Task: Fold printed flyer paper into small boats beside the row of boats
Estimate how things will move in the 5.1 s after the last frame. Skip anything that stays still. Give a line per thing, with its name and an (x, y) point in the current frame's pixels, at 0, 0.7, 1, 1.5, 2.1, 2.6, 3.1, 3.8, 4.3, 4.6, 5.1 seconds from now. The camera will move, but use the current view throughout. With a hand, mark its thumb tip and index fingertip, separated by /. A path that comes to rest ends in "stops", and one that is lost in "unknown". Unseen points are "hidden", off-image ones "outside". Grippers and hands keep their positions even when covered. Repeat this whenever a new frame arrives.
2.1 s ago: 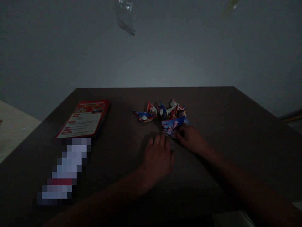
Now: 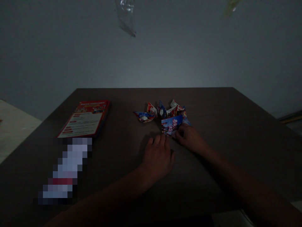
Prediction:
right hand: (176, 132)/(178, 137) (176, 133)/(178, 137) (177, 133)/(178, 137) (177, 133)/(178, 137) (177, 133)/(179, 137) (176, 133)/(179, 137) (177, 133)/(179, 137) (175, 133)/(179, 137) (176, 138)/(180, 137) (181, 141)/(182, 139) (187, 145)/(187, 142)

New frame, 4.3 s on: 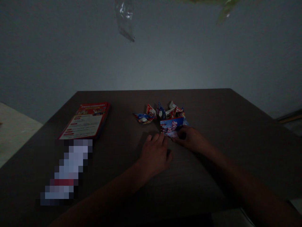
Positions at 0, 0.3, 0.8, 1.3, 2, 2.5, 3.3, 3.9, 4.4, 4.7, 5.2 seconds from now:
colorful printed flyer sheet: (172, 127) (172, 128) (173, 130) (174, 131) (169, 133) (171, 143) (169, 135) (169, 134) stops
left hand: (172, 151)/(169, 140) (172, 151)/(169, 140) (172, 151)/(169, 140) (172, 149)/(168, 141) (158, 135)/(159, 128) (156, 136)/(164, 136) (162, 144)/(162, 142) (161, 140)/(156, 142) stops
right hand: (174, 139)/(179, 138) (179, 141)/(181, 139) (185, 145)/(185, 142) (181, 131)/(180, 127) (184, 134)/(179, 131) (180, 146)/(173, 137) (176, 146)/(173, 145) (175, 138)/(171, 134) (174, 137)/(178, 140) (174, 137)/(177, 139) (170, 137)/(175, 134)

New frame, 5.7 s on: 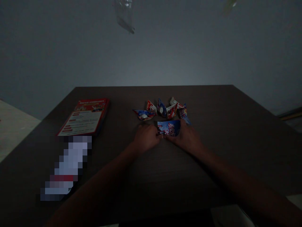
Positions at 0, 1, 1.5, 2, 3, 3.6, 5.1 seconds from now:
left hand: (162, 136)/(156, 139) (163, 136)/(157, 140) (161, 137)/(155, 141) (159, 138)/(153, 140) (158, 133)/(157, 129) (163, 141)/(165, 138) (158, 135)/(159, 136)
right hand: (166, 136)/(177, 122) (177, 135)/(181, 121) (181, 136)/(182, 123) (181, 136)/(182, 124) (183, 136)/(182, 127) (180, 134)/(177, 127) (173, 142)/(170, 143)

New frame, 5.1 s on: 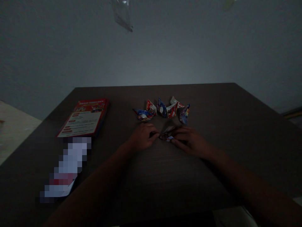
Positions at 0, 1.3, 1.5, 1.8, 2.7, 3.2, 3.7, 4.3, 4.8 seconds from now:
colorful printed flyer sheet: (168, 131) (174, 126) stops
left hand: (158, 135)/(159, 136) (172, 146)/(173, 135) (171, 145)/(170, 133) (171, 145)/(169, 133) (172, 144)/(167, 132) (172, 144)/(166, 133) stops
right hand: (173, 142)/(170, 143) (176, 128)/(176, 134) (175, 129)/(177, 134) (175, 129)/(177, 134) (176, 128)/(178, 132) (177, 128)/(178, 132) (177, 129)/(178, 132) stops

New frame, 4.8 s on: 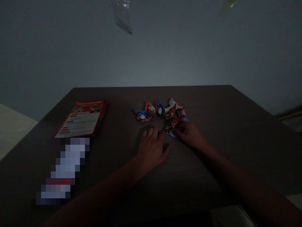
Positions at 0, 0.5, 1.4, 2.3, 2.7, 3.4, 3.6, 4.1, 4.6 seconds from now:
left hand: (170, 145)/(165, 136) (170, 146)/(165, 135) (168, 146)/(165, 133) (168, 145)/(165, 133) (168, 145)/(165, 133) (166, 141)/(162, 134) (164, 141)/(161, 134) (162, 140)/(161, 133) (161, 139)/(161, 133)
right hand: (175, 130)/(178, 135) (175, 130)/(177, 134) (168, 140)/(165, 136) (172, 143)/(172, 141) (180, 147)/(177, 145) (181, 148)/(180, 149) (171, 145)/(169, 142) (171, 144)/(169, 142) (181, 146)/(182, 151)

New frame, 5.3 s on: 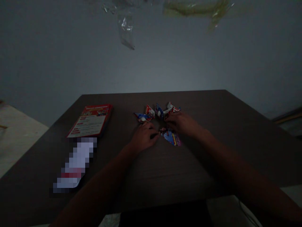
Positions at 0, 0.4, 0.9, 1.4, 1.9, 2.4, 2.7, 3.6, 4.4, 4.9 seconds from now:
colorful printed flyer sheet: (170, 134) (166, 137) (165, 142) (164, 145) (164, 143) (164, 143) (165, 142) (164, 143) (162, 144) (161, 144)
right hand: (168, 124)/(165, 123) (167, 125)/(165, 126) (170, 131)/(168, 133) (170, 134)/(169, 136) (167, 138)/(163, 134) (166, 139)/(162, 132) (173, 142)/(167, 136) (167, 141)/(164, 141) (164, 141)/(163, 138) (163, 141)/(164, 138)

